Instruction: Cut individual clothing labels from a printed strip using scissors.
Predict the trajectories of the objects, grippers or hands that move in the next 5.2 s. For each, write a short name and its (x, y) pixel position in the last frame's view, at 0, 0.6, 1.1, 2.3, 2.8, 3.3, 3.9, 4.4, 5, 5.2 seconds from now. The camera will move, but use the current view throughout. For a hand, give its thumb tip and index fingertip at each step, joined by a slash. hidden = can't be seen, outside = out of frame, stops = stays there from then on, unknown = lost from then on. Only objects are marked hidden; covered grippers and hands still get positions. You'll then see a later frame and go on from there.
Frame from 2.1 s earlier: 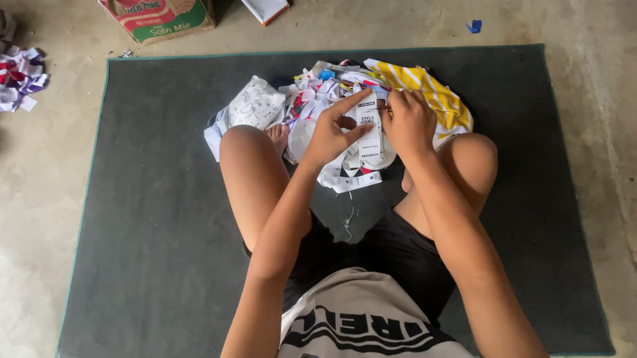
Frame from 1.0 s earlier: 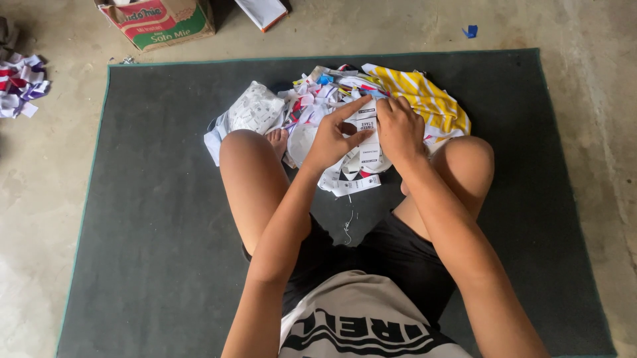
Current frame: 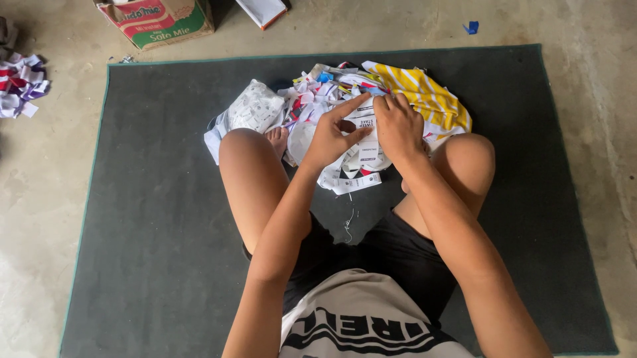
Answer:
small thread snips with red and green handles: hidden (394, 102) (407, 98) (400, 110) (391, 120) (392, 110) (392, 114) (385, 116) stops
white printed label strip: (366, 127) (363, 114) (374, 110) (368, 122) (347, 119) (348, 119) (368, 129) stops
left hand: (370, 129)/(370, 92) (364, 127)/(362, 88) (372, 133)/(372, 93) (362, 115)/(355, 90) (343, 109)/(336, 88) (346, 111)/(336, 82) (371, 134)/(372, 99) stops
right hand: (380, 108)/(381, 114) (398, 106)/(407, 106) (385, 101)/(389, 101) (379, 116)/(383, 114) (383, 131)/(385, 128) (391, 117)/(388, 117) (392, 115)/(404, 120) (385, 119)/(393, 121) stops

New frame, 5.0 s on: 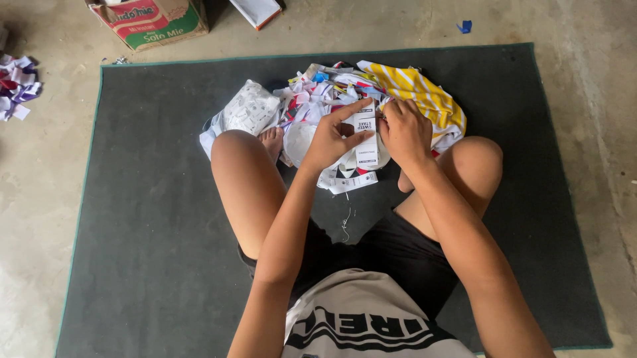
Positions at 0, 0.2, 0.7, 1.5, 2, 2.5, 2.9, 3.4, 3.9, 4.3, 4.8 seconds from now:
small thread snips with red and green handles: (381, 116) (381, 117) (381, 116) (380, 117) (379, 117) (379, 117) (384, 113) (407, 104) (414, 105) (407, 107) (385, 124)
white printed label strip: (366, 130) (366, 131) (366, 130) (366, 131) (367, 132) (367, 132) (366, 127) (373, 118) (371, 124) (367, 126) (351, 122)
left hand: (369, 133)/(370, 99) (370, 134)/(371, 99) (370, 135)/(371, 100) (371, 136)/(371, 101) (371, 137)/(372, 102) (373, 138)/(374, 104) (370, 137)/(371, 100) (375, 141)/(379, 106) (322, 134)/(314, 117) (334, 117)/(317, 96) (343, 121)/(332, 89)
right hand: (381, 120)/(388, 118) (381, 118)/(388, 120) (382, 119)/(388, 121) (382, 121)/(387, 118) (384, 120)/(388, 119) (383, 118)/(386, 119) (380, 113)/(392, 115) (381, 112)/(384, 114) (389, 107)/(391, 108) (386, 109)/(386, 108) (365, 135)/(367, 133)

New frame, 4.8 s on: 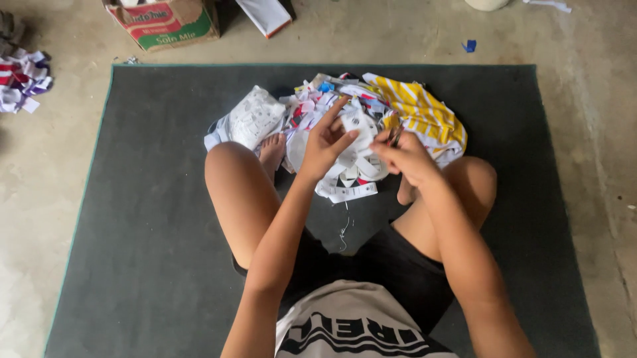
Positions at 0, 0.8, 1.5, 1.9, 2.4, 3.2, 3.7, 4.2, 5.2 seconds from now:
small thread snips with red and green handles: (393, 137) (396, 137) (393, 134) (390, 134) (389, 135) (389, 135) (389, 136) (405, 126) (412, 124)
white printed label strip: (359, 133) (352, 147) (377, 146) (377, 144) (378, 147) (378, 147) (378, 148) (375, 134) (380, 140)
left hand: (352, 132)/(342, 100) (353, 150)/(344, 103) (381, 152)/(381, 115) (381, 150)/(381, 114) (382, 152)/(382, 116) (383, 152)/(383, 116) (384, 153)/(384, 117) (378, 149)/(379, 112) (336, 138)/(317, 122)
right hand: (373, 146)/(375, 145) (380, 137)/(384, 143) (392, 137)/(402, 136) (392, 141)/(398, 135) (391, 141)/(396, 137) (391, 140)/(397, 138) (392, 142)/(395, 138) (398, 128)/(412, 126) (391, 129)/(393, 130)

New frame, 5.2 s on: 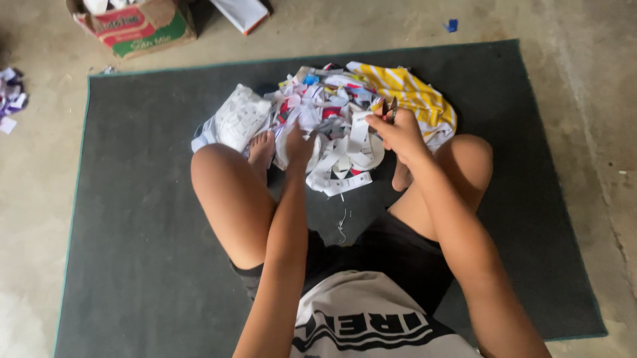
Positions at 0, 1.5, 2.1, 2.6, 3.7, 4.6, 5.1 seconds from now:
small thread snips with red and green handles: (389, 110) (380, 91) (373, 64) (365, 89) (375, 110) (376, 102) (373, 109)
white printed label strip: (359, 129) (346, 97) (333, 102) (334, 115) (331, 110) (317, 109) (339, 117)
left hand: (318, 131)/(297, 118) (345, 100)/(338, 70) (339, 97)/(336, 73) (336, 112)/(329, 87) (332, 104)/(324, 75) (315, 100)/(304, 77) (342, 120)/(335, 93)
right hand: (369, 117)/(371, 118) (354, 103)/(357, 102) (358, 77)/(363, 75) (354, 96)/(355, 98) (364, 114)/(362, 118) (359, 103)/(371, 112) (354, 113)/(379, 122)

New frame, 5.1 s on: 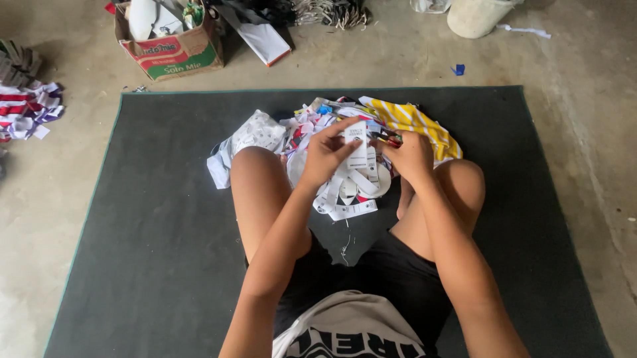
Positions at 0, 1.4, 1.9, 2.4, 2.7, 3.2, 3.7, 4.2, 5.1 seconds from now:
small thread snips with red and green handles: (388, 137) (386, 146) (385, 147) stops
white printed label strip: (356, 142) (367, 156) (365, 156) (365, 156) (365, 156) (364, 156) (366, 157) stops
left hand: (359, 145)/(355, 120) (369, 159)/(371, 132) stops
right hand: (370, 140)/(394, 150) (388, 148)/(391, 151) stops

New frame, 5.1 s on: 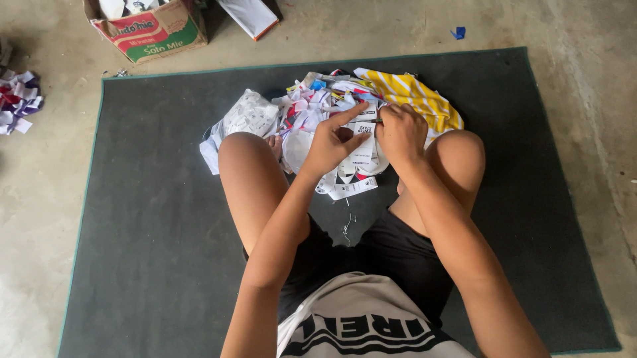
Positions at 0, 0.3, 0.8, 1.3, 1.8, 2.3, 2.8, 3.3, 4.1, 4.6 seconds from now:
small thread snips with red and green handles: (376, 120) (376, 120) (376, 121) (376, 121) (396, 108) (404, 99) (409, 100) (393, 106) (383, 129) (388, 116)
white printed label strip: (363, 133) (364, 133) (364, 134) (365, 133) (362, 120) (368, 118) (370, 125) (358, 121) (345, 125) (342, 124)
left hand: (366, 136)/(368, 104) (364, 137)/(366, 106) (366, 137)/(367, 107) (367, 137)/(369, 106) (361, 132)/(359, 99) (356, 128)/(352, 97) (312, 138)/(299, 125) (348, 109)/(349, 96) (340, 118)/(331, 91) (340, 123)/(332, 94)
right hand: (383, 118)/(386, 125) (386, 119)/(386, 126) (387, 121)/(386, 127) (386, 121)/(385, 126) (383, 110)/(392, 117) (380, 105)/(383, 110) (384, 104)/(388, 108) (368, 110)/(372, 120) (360, 146)/(366, 144) (374, 122)/(375, 118)

